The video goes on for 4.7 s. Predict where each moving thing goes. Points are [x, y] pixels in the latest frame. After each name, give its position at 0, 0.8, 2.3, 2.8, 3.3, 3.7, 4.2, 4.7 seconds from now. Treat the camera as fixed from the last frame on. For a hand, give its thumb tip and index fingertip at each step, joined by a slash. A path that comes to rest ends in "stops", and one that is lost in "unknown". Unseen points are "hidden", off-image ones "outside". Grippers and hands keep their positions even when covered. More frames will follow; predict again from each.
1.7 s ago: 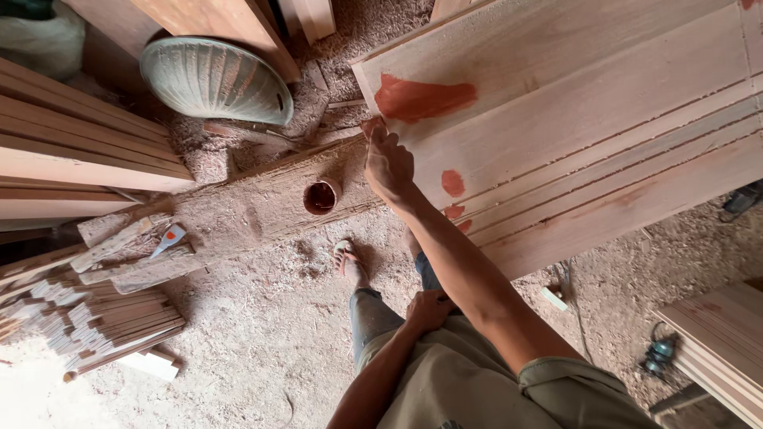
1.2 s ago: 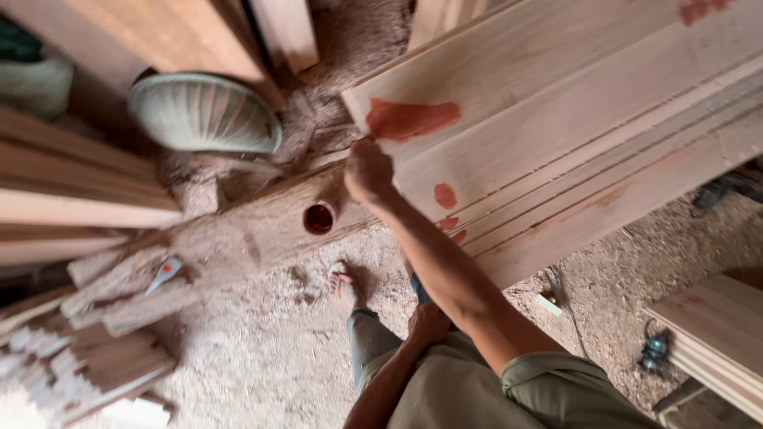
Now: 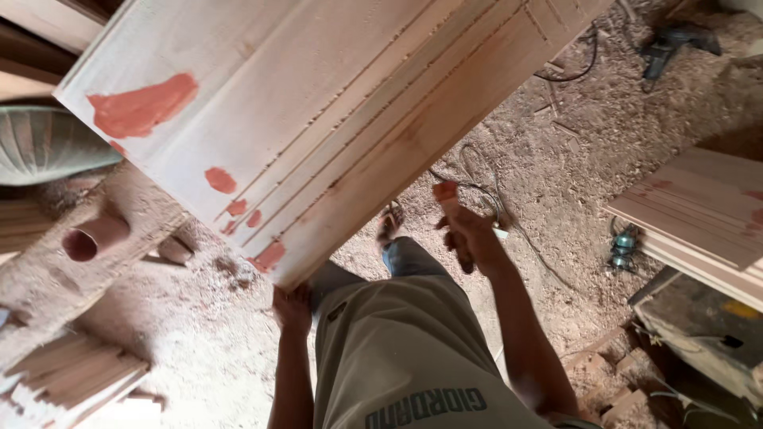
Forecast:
grooved wooden panel with red filler patches: [316, 66] [305, 100] [320, 109] [328, 104] [330, 102] [332, 100] [321, 98] [300, 94]
putty knife with red-coated blade: [454, 220] [486, 154] [527, 106] [556, 74] [553, 67] [552, 93] outside outside
left hand: [275, 282]/[289, 273] [283, 306]/[296, 289] [344, 262]/[357, 248] [346, 263]/[357, 250] [352, 258]/[360, 247] [351, 256]/[362, 243] [356, 241]/[364, 227] [361, 222]/[370, 212]
right hand: [453, 211]/[439, 215] [480, 141]/[470, 144] [516, 104]/[514, 100] [538, 69]/[537, 67] [540, 61]/[540, 60] [552, 92]/[537, 92] outside [506, 0]/outside

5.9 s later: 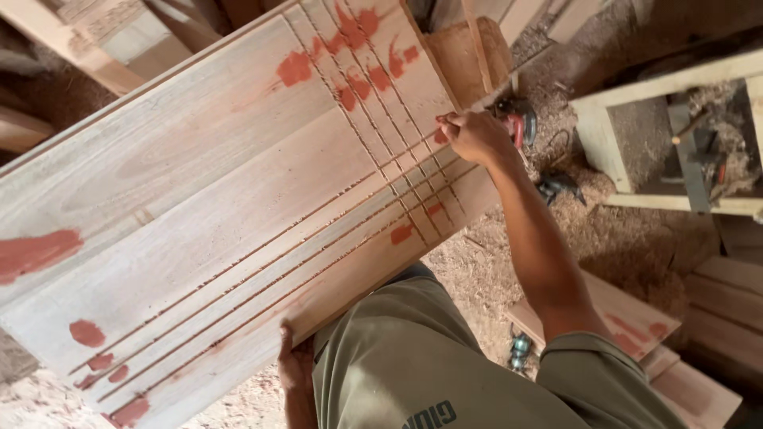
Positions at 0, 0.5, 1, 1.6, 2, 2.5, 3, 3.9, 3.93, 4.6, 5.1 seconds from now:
grooved wooden panel with red filler patches: [238, 193] [240, 202] [239, 197] [243, 200] [237, 195] [235, 196] [237, 192] [267, 178] [266, 177] [250, 184] [257, 182]
putty knife with red-coated blade: [455, 125] [439, 135] [432, 121] [466, 170] [454, 163] [454, 164] [468, 188] [406, 110] [401, 114] [353, 106] [363, 148]
left hand: [282, 331]/[291, 318] [286, 335]/[289, 323] [286, 336]/[289, 325] [282, 335]/[287, 324] [286, 332]/[291, 321] [283, 333]/[287, 320] [288, 324]/[293, 313] [342, 281]/[344, 278] [341, 280]/[343, 278] [327, 297]/[329, 296] [335, 303]/[336, 310]
right hand: [442, 125]/[443, 130] [436, 131]/[433, 134] [426, 113]/[430, 122] [460, 166]/[460, 157] [446, 162]/[448, 154] [446, 165]/[447, 168] [463, 181]/[445, 175] [411, 111]/[400, 113] [404, 116]/[394, 116] [359, 121]/[350, 92] [366, 151]/[371, 157]

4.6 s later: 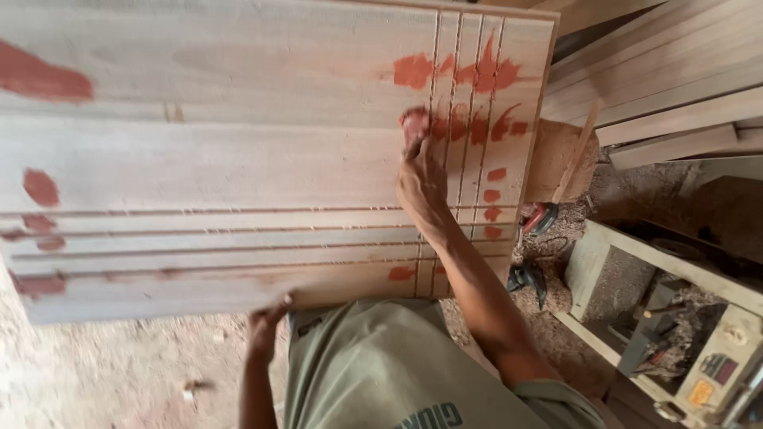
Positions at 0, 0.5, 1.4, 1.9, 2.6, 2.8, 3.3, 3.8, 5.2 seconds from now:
grooved wooden panel with red filler patches: [262, 149] [268, 148] [249, 167] stops
putty knife with red-coated blade: [414, 143] [407, 193] [494, 237] [494, 237] [502, 246] [515, 247] [540, 211] [483, 102] [448, 104]
left hand: [289, 304]/[288, 300] [290, 309]/[285, 313] [325, 166]/[315, 154] [467, 242]/[483, 204] [484, 216]/[487, 182] [364, 172]/[353, 155] [287, 135]/[247, 128] [287, 141]/[248, 131] [293, 141]/[258, 125]
right hand: [410, 159]/[418, 129] [410, 200]/[410, 204] [500, 225]/[485, 228] [500, 227]/[487, 242] [504, 236]/[488, 255] [526, 232]/[507, 250] [548, 202]/[525, 226] [485, 110]/[484, 103] [451, 109]/[451, 115]

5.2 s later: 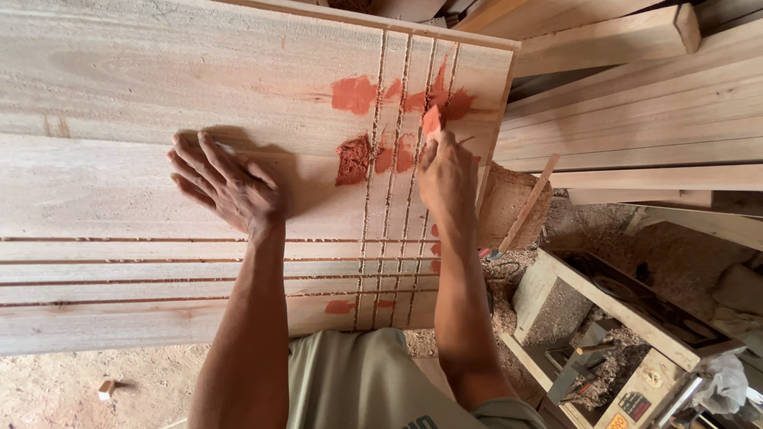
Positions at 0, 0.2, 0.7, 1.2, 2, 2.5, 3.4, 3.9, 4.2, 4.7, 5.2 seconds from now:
putty knife with red-coated blade: [433, 133] [447, 127] [462, 83] [453, 108] [433, 114] [457, 134] [456, 119] [442, 121] [451, 111] [449, 139] [450, 108]
left hand: [242, 156]/[196, 131] [242, 155]/[196, 131] [249, 159]/[198, 133] [244, 157]/[195, 133] [248, 155]/[196, 131] [252, 160]/[200, 135] stops
right hand: [436, 140]/[434, 145] [446, 137]/[442, 138] [458, 93]/[459, 82] [451, 117]/[449, 112] [434, 124]/[430, 123] [455, 145]/[454, 143] [458, 130]/[454, 131] [448, 137]/[440, 137] [453, 122]/[450, 121] [455, 142]/[453, 143] [454, 121]/[454, 118]

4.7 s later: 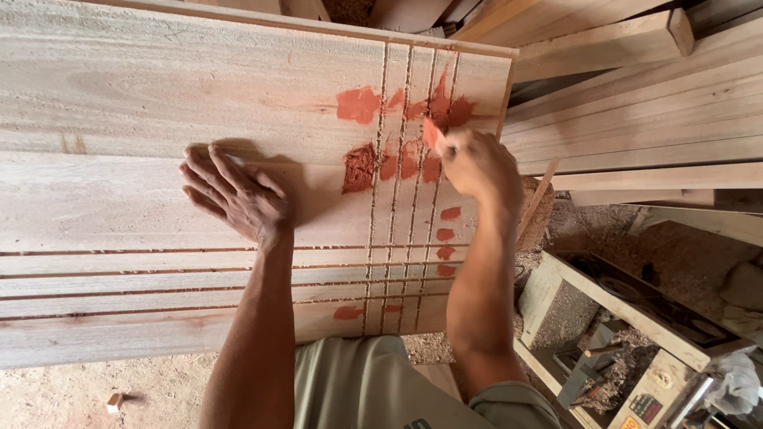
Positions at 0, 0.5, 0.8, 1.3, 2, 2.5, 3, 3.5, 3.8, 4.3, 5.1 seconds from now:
putty knife with red-coated blade: [442, 143] [442, 113] [453, 123] [471, 123] [458, 135] [473, 122] [464, 124] [482, 145] [494, 153] [507, 209] [489, 254]
left hand: [254, 168]/[207, 146] [253, 168]/[207, 146] [257, 169]/[206, 146] [258, 168]/[204, 147] [257, 170]/[205, 148] [257, 170]/[205, 147] [257, 168]/[205, 147] [255, 168]/[206, 146] [260, 171]/[201, 152] [262, 171]/[205, 153] [249, 162]/[185, 149]
right hand: [449, 146]/[447, 146] [447, 125]/[447, 123] [459, 136]/[458, 138] [475, 134]/[476, 131] [458, 144]/[459, 144] [474, 130]/[472, 128] [466, 133]/[468, 133] [479, 158]/[478, 157] [495, 163]/[490, 159] [510, 214]/[501, 202] [492, 259]/[494, 241]

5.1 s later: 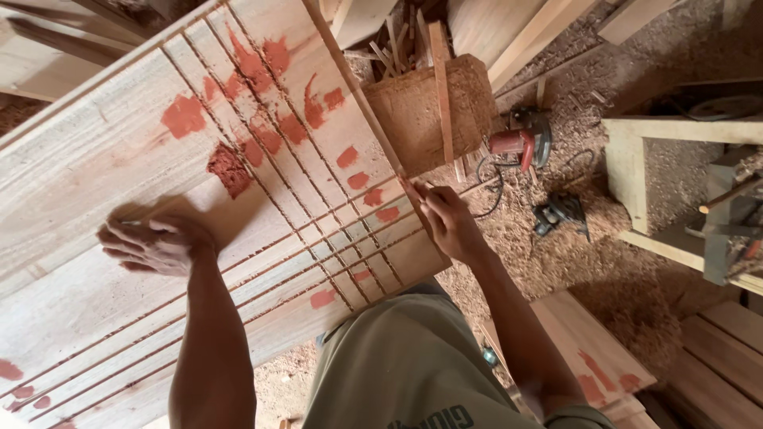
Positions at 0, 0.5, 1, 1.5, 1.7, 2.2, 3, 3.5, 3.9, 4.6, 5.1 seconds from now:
putty knife with red-coated blade: [421, 200] [451, 207] [437, 204] [433, 199] [427, 195] [384, 211] [204, 154] [185, 150] [195, 162] [266, 254] [366, 209]
left hand: [143, 214]/[103, 225] [147, 216]/[106, 225] [144, 218]/[104, 227] [140, 219]/[98, 229] [134, 222]/[100, 231] [117, 210]/[77, 214] [124, 209]/[70, 213] [131, 202]/[67, 199] [138, 201]/[72, 199] [123, 204]/[69, 207] [119, 179]/[70, 174]
right hand: [429, 205]/[420, 184] [454, 220]/[445, 196] [433, 215]/[425, 200] [434, 206]/[421, 184] [426, 202]/[421, 182] [386, 226]/[370, 202] [205, 158]/[211, 148] [204, 170]/[208, 170] [211, 179]/[213, 172] [262, 257]/[259, 258] [369, 224]/[356, 199]

